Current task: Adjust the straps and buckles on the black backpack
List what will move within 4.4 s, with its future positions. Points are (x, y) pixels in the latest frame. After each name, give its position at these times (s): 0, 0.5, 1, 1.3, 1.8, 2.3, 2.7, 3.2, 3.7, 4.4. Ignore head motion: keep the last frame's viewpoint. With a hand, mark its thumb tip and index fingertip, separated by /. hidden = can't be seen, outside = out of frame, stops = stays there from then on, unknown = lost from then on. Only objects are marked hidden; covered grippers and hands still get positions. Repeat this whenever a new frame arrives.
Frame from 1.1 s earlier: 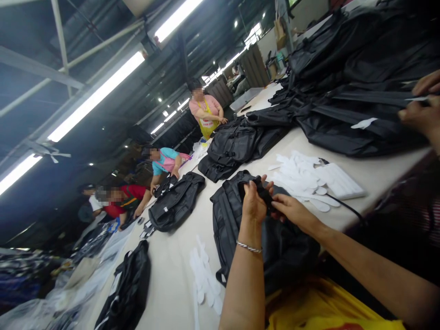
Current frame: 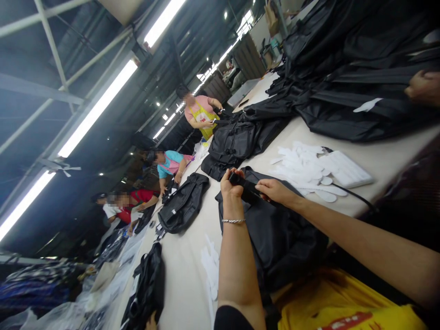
black backpack: (274, 231) (274, 228) (272, 224) (270, 225) (269, 231) (264, 227) (260, 230) (264, 234) (259, 236) (256, 242)
left hand: (227, 169)/(232, 169) (229, 174)/(230, 175) (244, 179)/(245, 181) (241, 178)/(245, 180) (263, 183)/(259, 176) (251, 273)/(250, 270) (249, 272)/(253, 275) (205, 232)/(220, 226) (209, 243)/(231, 242) (214, 266)/(218, 254)
right hand: (256, 187)/(260, 193) (261, 191)/(264, 198) (288, 205)/(293, 213) (291, 212)/(297, 218) (293, 215)/(297, 218) unknown

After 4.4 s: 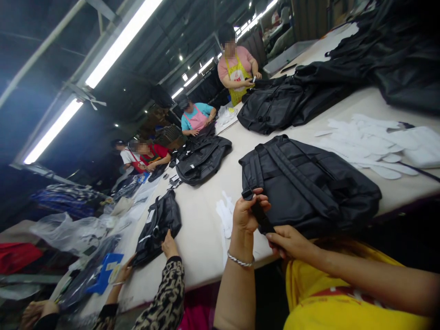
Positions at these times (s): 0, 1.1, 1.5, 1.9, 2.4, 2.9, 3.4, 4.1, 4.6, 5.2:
black backpack: (306, 188) (300, 184) (293, 188) (294, 188) (294, 188) (296, 185) (293, 185) (292, 183) (292, 183) (299, 178)
left hand: (257, 197)/(260, 191) (247, 174)/(249, 167) (263, 209)/(268, 204) (288, 241)/(294, 236) (279, 198)/(278, 189) (266, 195)/(266, 178) (279, 203)/(280, 204) (279, 200)/(282, 201) (276, 198)/(278, 200) (257, 197)/(263, 201)
right hand: (266, 235)/(272, 246) (248, 211)/(254, 224) (265, 213)/(269, 222) (276, 191)/(277, 198) (284, 167)/(282, 167) (288, 187)/(286, 187) (288, 202)/(286, 204) (287, 209)/(292, 212) (285, 209)/(289, 208) (270, 196)/(269, 200)

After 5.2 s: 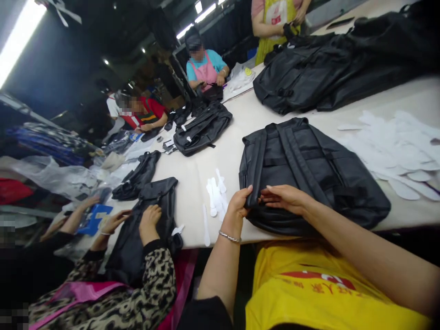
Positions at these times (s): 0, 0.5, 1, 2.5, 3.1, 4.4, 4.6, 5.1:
black backpack: (306, 176) (311, 181) (315, 180) (303, 178) (296, 180) (311, 176) stops
white paper tie strip: hidden hidden hidden hidden hidden (281, 178) (277, 184) (274, 187)
left hand: (252, 187)/(258, 192) (250, 187)/(257, 192) (256, 187)/(257, 191) (272, 187)/(269, 186) (269, 189)/(267, 189) (257, 183)/(260, 189) (262, 186)/(265, 192) (265, 188)/(260, 187)
right hand: (267, 189)/(265, 193) (264, 181)/(262, 188) unknown

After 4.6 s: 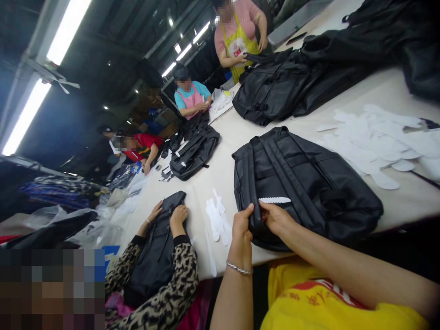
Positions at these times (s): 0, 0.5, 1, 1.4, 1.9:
black backpack: (299, 188) (301, 188) (295, 188) (293, 189) (285, 194)
white paper tie strip: (268, 200) (266, 202) (266, 204) (264, 205) (258, 212)
left hand: (254, 205)/(258, 210) (257, 206)/(253, 204) (261, 210)/(255, 205) (262, 211)/(255, 205) unknown
right hand: (258, 201)/(262, 205) (261, 206)/(263, 206) (266, 207)/(268, 204) (268, 207)/(266, 201) (266, 216)/(263, 213)

